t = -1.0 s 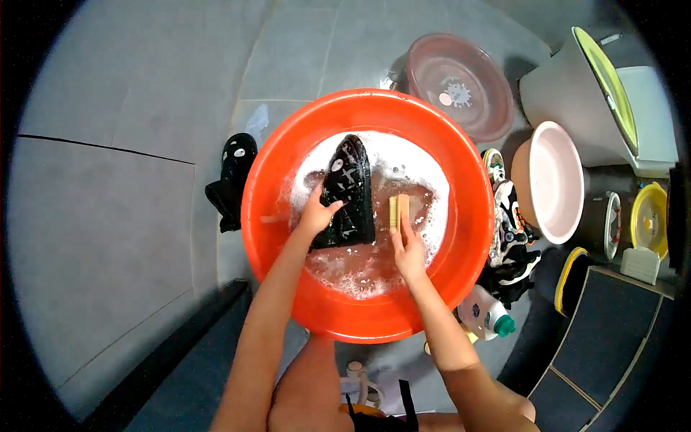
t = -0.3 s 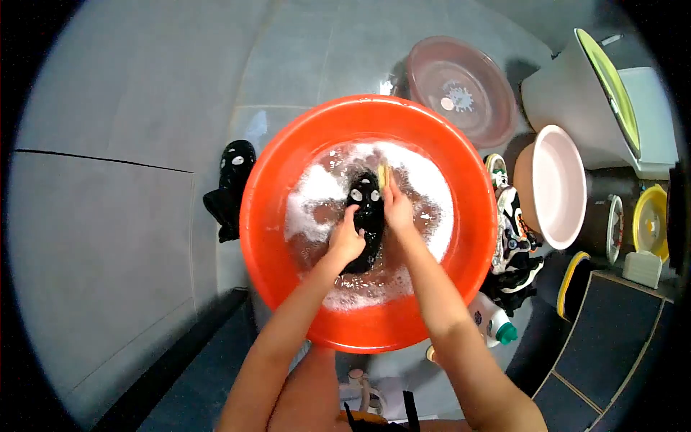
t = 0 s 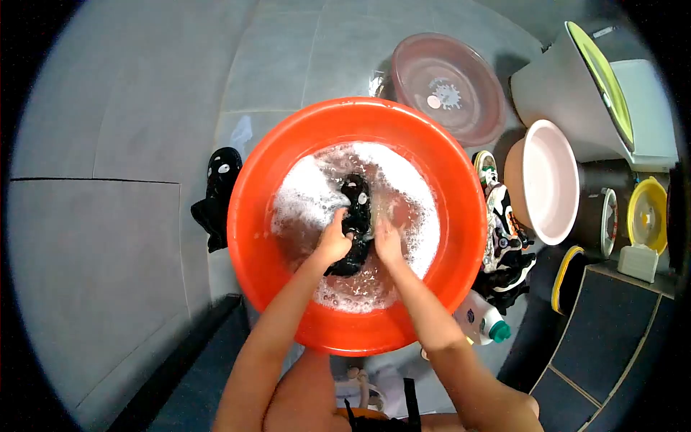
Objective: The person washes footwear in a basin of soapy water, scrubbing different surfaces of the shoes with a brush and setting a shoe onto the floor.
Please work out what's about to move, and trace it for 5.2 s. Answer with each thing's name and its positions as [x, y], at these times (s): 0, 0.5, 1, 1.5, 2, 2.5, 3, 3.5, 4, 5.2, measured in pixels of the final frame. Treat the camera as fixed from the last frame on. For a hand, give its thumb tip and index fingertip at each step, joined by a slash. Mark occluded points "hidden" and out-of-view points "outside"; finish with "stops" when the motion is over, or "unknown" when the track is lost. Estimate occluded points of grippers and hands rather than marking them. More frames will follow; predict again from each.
black boot with white eye patches: [355, 224] [352, 228] [350, 219] [348, 224] [350, 219] [344, 221] [353, 216] [352, 213] [352, 217] [341, 213]
wooden scrub brush: [378, 225] [359, 197] [364, 214] [352, 192] [360, 183] [384, 207] [336, 235] [328, 216] [320, 236] [361, 157]
left hand: [349, 233]/[343, 208] [349, 236]/[339, 210] [353, 238]/[342, 213] [361, 265]/[351, 228] [357, 257]/[352, 225] [356, 269]/[350, 237] [357, 275]/[354, 246] [351, 266]/[346, 241] [354, 268]/[350, 250] [318, 229]/[319, 233]
right hand: [377, 222]/[378, 210] [361, 217]/[363, 198] [370, 235]/[368, 215] [355, 211]/[355, 191] [343, 181]/[340, 167] [389, 225]/[389, 206] [349, 257]/[348, 240] [343, 229]/[344, 223] [330, 249]/[331, 244] [362, 175]/[369, 159]

